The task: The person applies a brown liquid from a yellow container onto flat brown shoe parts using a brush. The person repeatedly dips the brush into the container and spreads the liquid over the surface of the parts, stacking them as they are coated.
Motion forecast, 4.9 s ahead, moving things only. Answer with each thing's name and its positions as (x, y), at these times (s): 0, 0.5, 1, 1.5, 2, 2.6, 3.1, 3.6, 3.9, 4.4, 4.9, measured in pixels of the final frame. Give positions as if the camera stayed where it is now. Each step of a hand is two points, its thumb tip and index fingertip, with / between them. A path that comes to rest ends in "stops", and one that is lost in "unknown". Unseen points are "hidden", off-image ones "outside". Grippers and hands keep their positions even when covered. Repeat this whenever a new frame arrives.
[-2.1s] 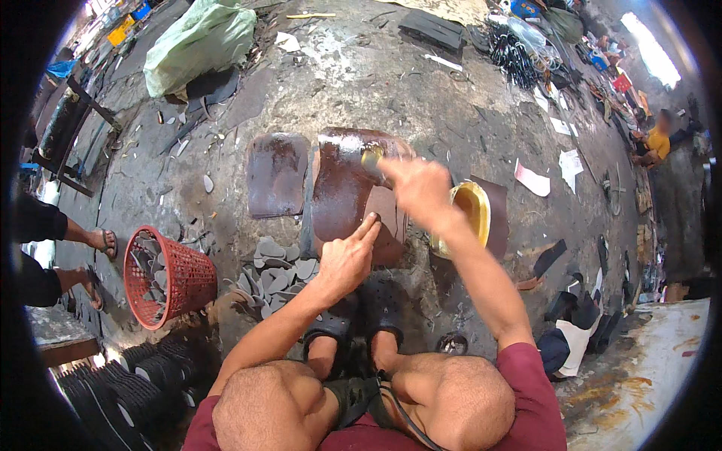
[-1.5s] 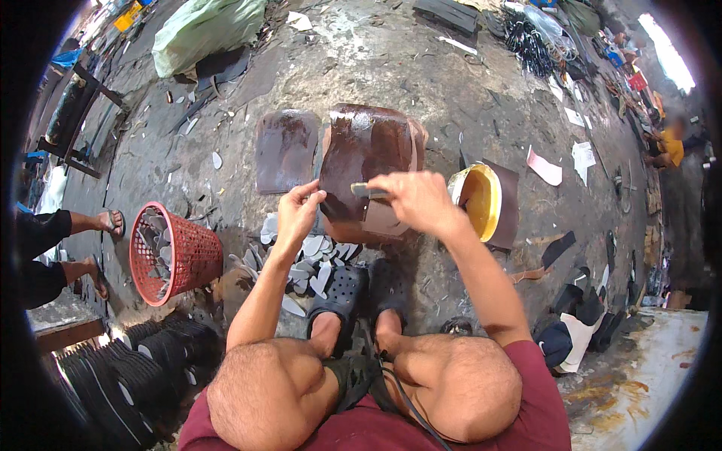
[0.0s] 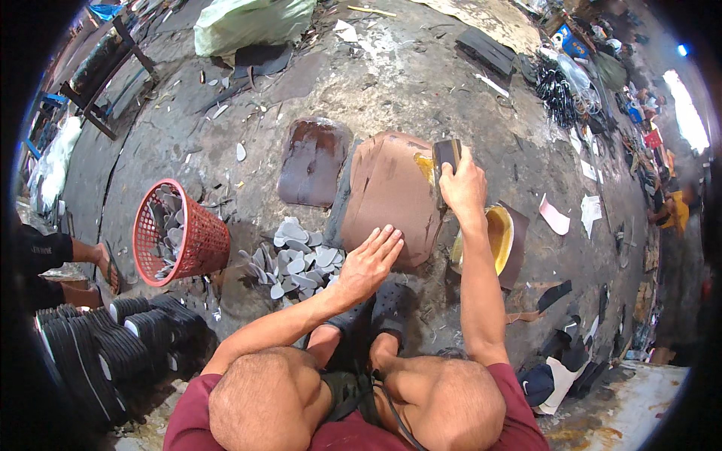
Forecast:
flat dark glue spreader: (447, 163) (319, 241) (349, 218) (442, 155) (434, 158) (423, 168) (398, 235) (407, 257) (481, 218) (410, 156) (421, 136)
flat brown sheet: (391, 196) (391, 196) (391, 196) (391, 196) (391, 196) (391, 196) (403, 189) (377, 175) (306, 147) (316, 160) (316, 160)
left hand: (381, 264)/(400, 239) (379, 266)/(397, 240) (397, 290)/(416, 269) (397, 261)/(415, 233) (394, 266)/(406, 242) (399, 255)/(408, 227) (354, 218)/(353, 198) (340, 191)/(332, 166) (281, 169)/(273, 157) (387, 255)/(408, 231) (377, 266)/(404, 244)
right hand: (445, 162)/(460, 147) (350, 217)/(326, 211) (372, 219)/(358, 206) (448, 176)/(432, 152) (456, 168)/(432, 160) (432, 187)/(419, 165) (421, 250)/(403, 230) (434, 276)/(414, 253) (483, 236)/(489, 210) (428, 155)/(420, 136) (426, 145)/(435, 133)

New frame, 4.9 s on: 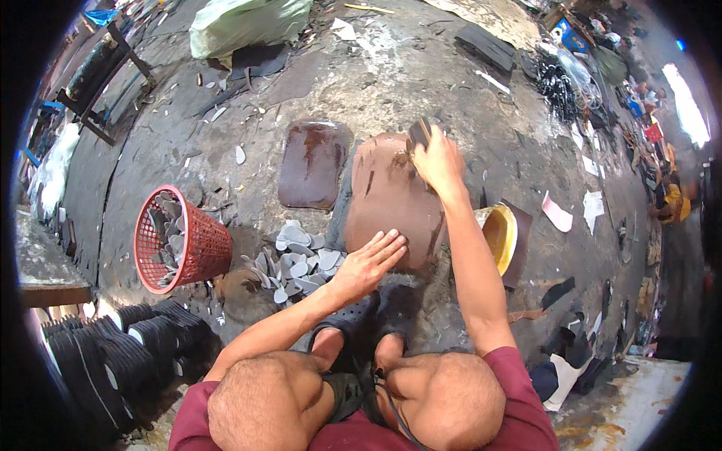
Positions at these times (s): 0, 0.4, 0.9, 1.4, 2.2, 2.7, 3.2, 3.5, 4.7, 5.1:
flat dark glue spreader: (419, 136) (334, 219) (336, 239) (343, 244) (394, 165) (440, 187) (421, 239) (457, 178) (498, 214) (523, 227)
flat brown sheet: (394, 200) (394, 200) (394, 200) (394, 200) (394, 200) (394, 200) (394, 200) (394, 200) (394, 200) (407, 176)
left hand: (378, 270)/(405, 246) (382, 263)/(403, 241) (378, 264)/(401, 237) (411, 321)/(424, 308) (392, 267)/(406, 251) (397, 258)/(411, 240) (358, 232)/(371, 217) (374, 254)/(391, 236) (352, 224)/(362, 198) (393, 210)/(399, 199)
right hand: (424, 146)/(432, 133) (359, 194)/(336, 184) (367, 224)/(342, 220) (362, 256)/(353, 242) (418, 164)/(396, 165) (450, 200)/(449, 181) (435, 252)/(432, 234) (461, 194)/(464, 168) (489, 236)/(495, 220) (530, 234)/(535, 225)

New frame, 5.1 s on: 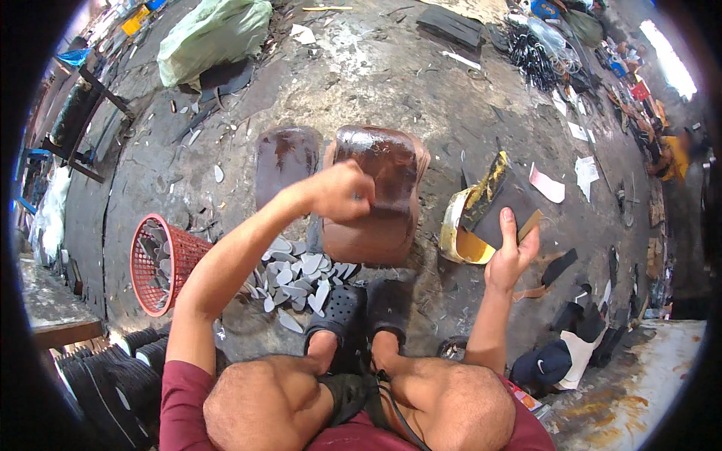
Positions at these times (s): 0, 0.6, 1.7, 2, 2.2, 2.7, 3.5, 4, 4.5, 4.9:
flat dark glue spreader: (501, 206) (517, 205) (507, 259) (519, 163) (409, 147) (351, 129) (307, 256) (314, 265) (373, 139) (369, 153)
flat brown sheet: (376, 170) (285, 149) (289, 171) stops
left hand: (363, 206)/(369, 194) (279, 186)/(281, 177) (360, 260)/(376, 236) (363, 260)/(374, 238) (367, 261)/(378, 241) (364, 268)/(383, 241) (378, 273)/(386, 244) (402, 312)/(420, 299) (379, 268)/(397, 246) (378, 266)/(397, 246)
right hand: (509, 213)/(514, 202) (528, 210)/(535, 201) (520, 260)/(518, 241) (525, 173)/(530, 152) (421, 140)/(430, 123) (360, 143)/(355, 129) (336, 234)/(324, 227) (339, 271)/(327, 252) (400, 144)/(373, 140) (395, 144)/(369, 147)

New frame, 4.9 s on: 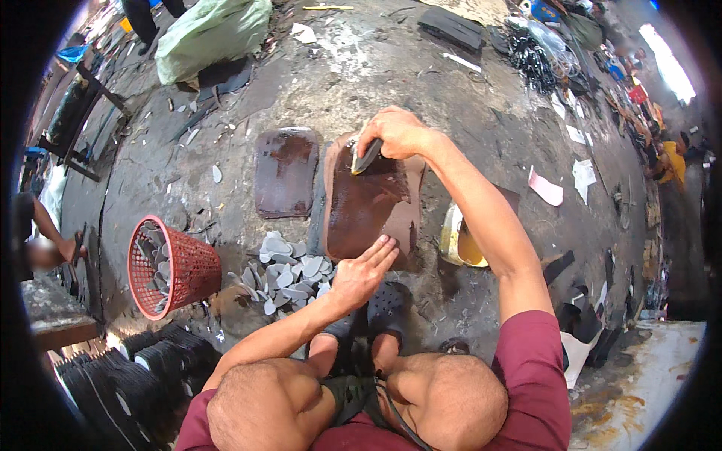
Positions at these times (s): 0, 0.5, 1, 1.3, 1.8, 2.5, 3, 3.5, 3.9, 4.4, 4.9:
flat dark glue spreader: (365, 156) (416, 172) (412, 210) (415, 205) (370, 144) (370, 268) (455, 199) (417, 138) (407, 157) (305, 231) (312, 231)
flat brown sheet: (370, 202) (370, 202) (370, 202) (370, 202) (368, 193) (347, 157) (291, 168) (277, 174) stops
left hand: (377, 269)/(395, 249) (376, 263)/(394, 242) (361, 254)/(376, 235) (349, 255)/(361, 233) (326, 195)/(320, 177) (302, 157)/(296, 130) (264, 179)/(259, 165) (306, 201)/(301, 175) (361, 273)/(370, 247) (358, 268)/(372, 240) (371, 265)/(383, 235)
right hand: (392, 146)/(366, 150) (431, 187)/(422, 164) (422, 222)/(418, 202) (425, 221)/(421, 198) (387, 158)/(378, 141) (404, 281)/(382, 263) (457, 217)/(463, 195) (421, 133)/(430, 114) (406, 156)/(418, 145) (327, 204)/(307, 196) (341, 217)/(319, 208)

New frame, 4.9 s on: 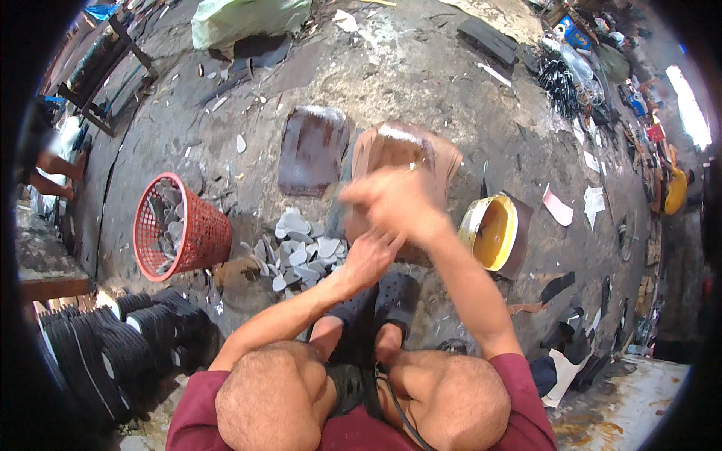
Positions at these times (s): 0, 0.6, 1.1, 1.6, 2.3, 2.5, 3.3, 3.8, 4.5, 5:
flat dark glue spreader: (342, 210) (373, 207) (398, 143) (444, 178) (405, 211) (400, 242) (481, 234) (490, 187) (403, 110) (445, 145)
flat brown sheet: (403, 175) (403, 175) (403, 175) (403, 175) (404, 184) (408, 181) (318, 130) (313, 150) stops
left hand: (392, 253)/(408, 226) (409, 281)/(422, 266) (393, 259)/(410, 240) (390, 249)/(410, 231) (355, 170)/(363, 160) (367, 177)/(367, 158) (292, 130)/(289, 106) (288, 153)/(281, 123) (383, 255)/(407, 230) (383, 254)/(406, 228)
right hand: (374, 200)/(353, 187) (391, 223)/(386, 201) (426, 141)/(400, 136) (455, 196)/(447, 175) (426, 227)/(407, 207) (413, 257)/(396, 239) (480, 254)/(486, 230) (491, 194)/(503, 173) (409, 121)/(411, 110) (442, 150)/(450, 138)

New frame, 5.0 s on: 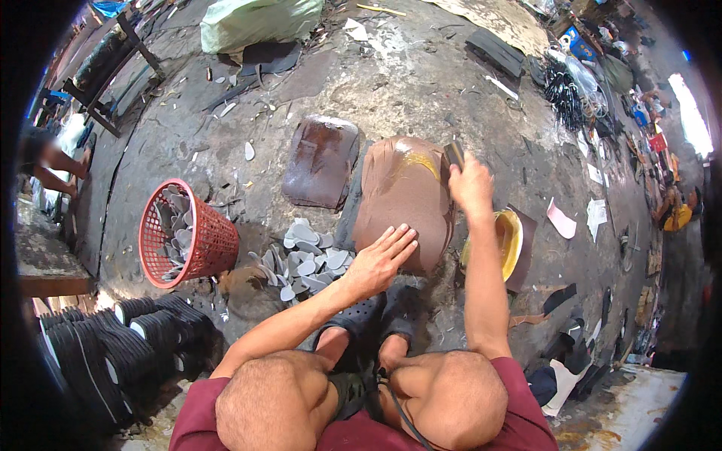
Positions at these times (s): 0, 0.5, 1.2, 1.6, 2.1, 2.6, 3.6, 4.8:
flat dark glue spreader: (453, 160) (345, 212) (395, 173) (351, 250) (413, 154) (461, 176) (452, 237) (428, 158)
left hand: (391, 266)/(414, 242) (391, 261)/(412, 237) (408, 258)/(431, 232) (417, 308)/(430, 296) (401, 269)/(419, 248) (402, 268)/(420, 246) (392, 268)/(412, 240) (362, 233)/(360, 212)
right hand: (451, 165)/(459, 153) (376, 191)/(350, 185) (409, 183)/(398, 172) (376, 251)/(369, 234) (439, 156)/(417, 145) (475, 191)/(462, 172) (456, 237)/(458, 219) (437, 170)/(429, 155)

